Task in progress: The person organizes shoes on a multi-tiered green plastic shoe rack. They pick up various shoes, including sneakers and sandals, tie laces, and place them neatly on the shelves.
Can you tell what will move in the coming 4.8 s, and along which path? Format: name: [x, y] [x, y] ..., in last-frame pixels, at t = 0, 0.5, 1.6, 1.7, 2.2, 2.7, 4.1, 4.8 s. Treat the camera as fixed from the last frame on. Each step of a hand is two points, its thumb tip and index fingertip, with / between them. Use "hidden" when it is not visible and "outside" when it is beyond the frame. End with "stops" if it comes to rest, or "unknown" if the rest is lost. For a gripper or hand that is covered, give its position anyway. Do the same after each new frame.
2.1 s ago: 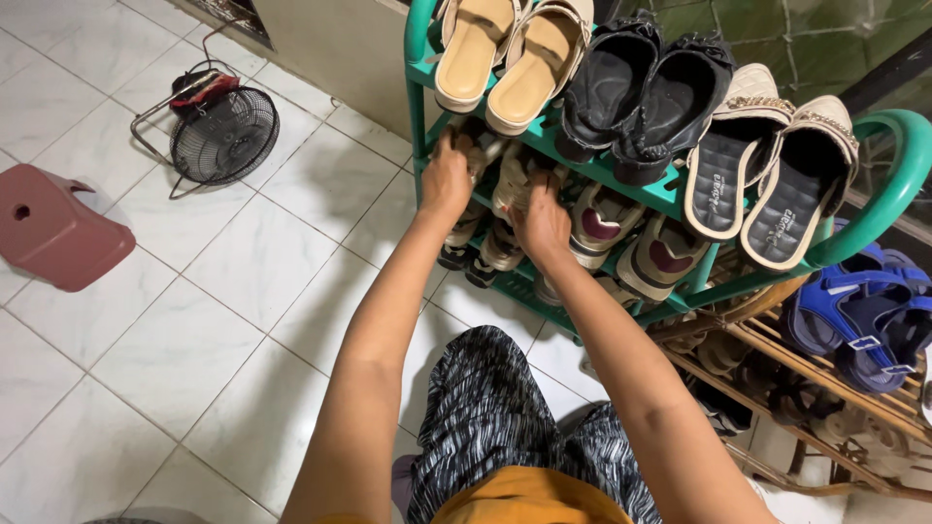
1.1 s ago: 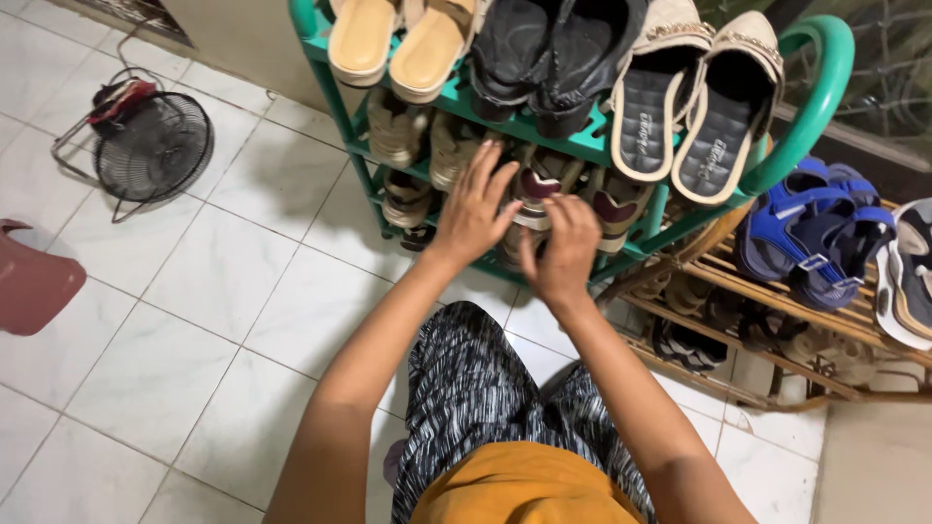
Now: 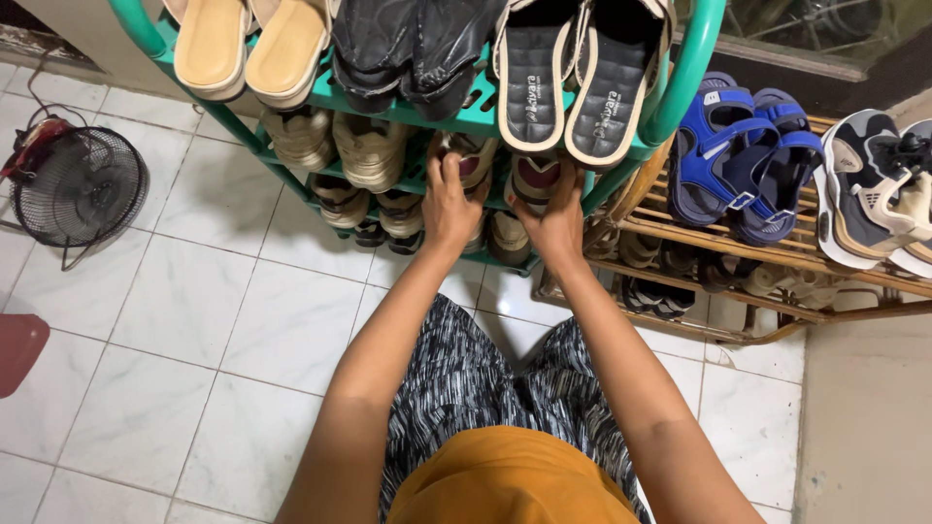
left hand: [487, 182]/[459, 156] [485, 186]/[459, 155] [489, 189]/[430, 147] [490, 193]/[432, 148] [491, 193]/[428, 140] [486, 203]/[428, 149] [491, 193]/[430, 146] [608, 243]/[635, 212]
right hand: [513, 202]/[569, 152] [514, 201]/[567, 150] [510, 201]/[582, 150] [514, 205]/[584, 155] [610, 161]/[669, 117] [612, 180]/[665, 137] [507, 201]/[561, 151] [748, 247]/[813, 258]

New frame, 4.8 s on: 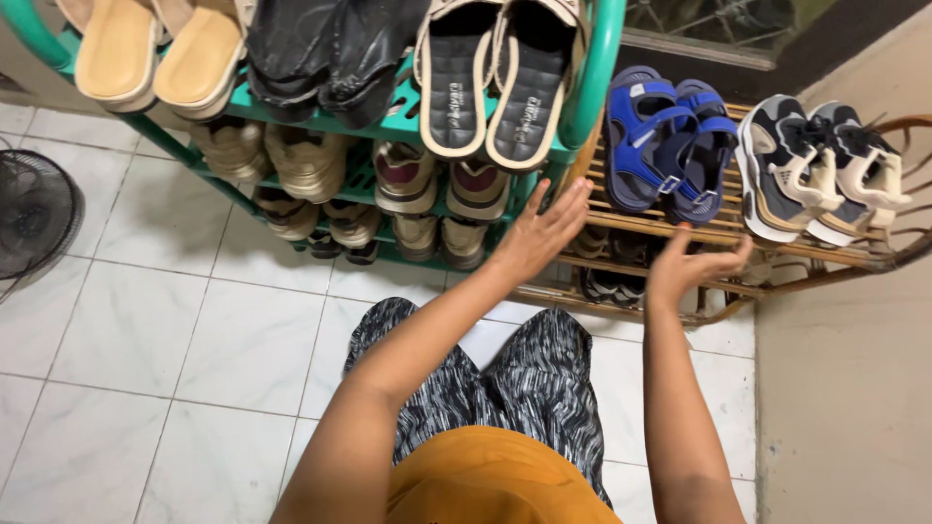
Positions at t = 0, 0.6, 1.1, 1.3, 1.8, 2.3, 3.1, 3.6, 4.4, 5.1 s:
left hand: [561, 233]/[583, 202] [563, 212]/[576, 179] [567, 217]/[572, 184] [564, 218]/[570, 184] [564, 220]/[573, 182] [597, 237]/[604, 197] [632, 200]/[611, 143] [628, 209]/[603, 160] [628, 211]/[593, 145] [631, 211]/[588, 144]
right hand: [690, 228]/[748, 235] [715, 224]/[704, 221] [713, 230]/[702, 229] [709, 229]/[698, 230] [711, 243]/[719, 244] [660, 204]/[730, 179] [654, 198]/[720, 178] [646, 204]/[711, 182] [649, 210]/[713, 183] [650, 211]/[719, 185]

